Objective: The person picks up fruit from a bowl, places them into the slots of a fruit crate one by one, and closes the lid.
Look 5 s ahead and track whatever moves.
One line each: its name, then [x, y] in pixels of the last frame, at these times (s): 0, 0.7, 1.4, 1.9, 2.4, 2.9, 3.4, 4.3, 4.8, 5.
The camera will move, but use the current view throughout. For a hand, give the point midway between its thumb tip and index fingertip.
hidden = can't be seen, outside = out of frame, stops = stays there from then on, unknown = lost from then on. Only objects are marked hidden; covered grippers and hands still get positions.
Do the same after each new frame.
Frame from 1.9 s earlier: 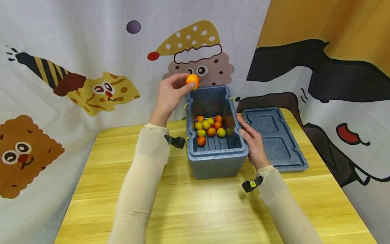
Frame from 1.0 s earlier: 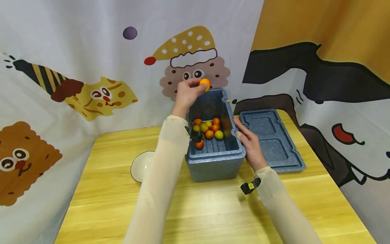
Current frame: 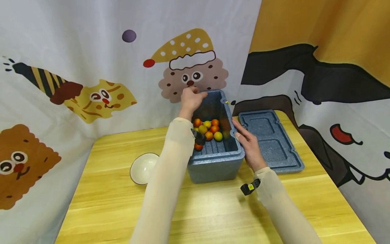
blue-gray foam crate lid: [269, 140] [269, 140] [269, 140] [269, 140] [269, 142] [269, 143] [281, 139] [279, 116] [238, 112] [226, 112]
left hand: [205, 92] [202, 104] [270, 158] [256, 153] [249, 151] [251, 152] [261, 152] [251, 135] [206, 126] [194, 126]
right hand: [236, 127] [242, 127] [299, 141] [302, 147] [298, 147] [296, 150] [314, 146] [321, 125] [276, 119] [262, 117]

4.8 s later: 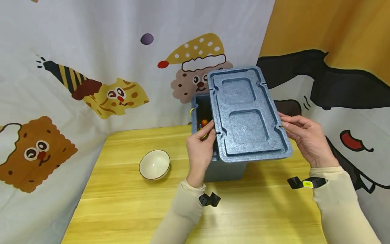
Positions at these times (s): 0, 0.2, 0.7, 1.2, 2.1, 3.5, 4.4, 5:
blue-gray foam crate lid: [246, 111] [235, 111] [217, 114] [215, 115] [220, 92] [220, 112] [218, 115] [220, 118]
left hand: [215, 125] [203, 124] [188, 124] [187, 125] [181, 117] [188, 113] [192, 115] [193, 118]
right hand: [283, 121] [270, 119] [248, 119] [245, 116] [255, 112] [251, 112] [245, 112] [244, 114]

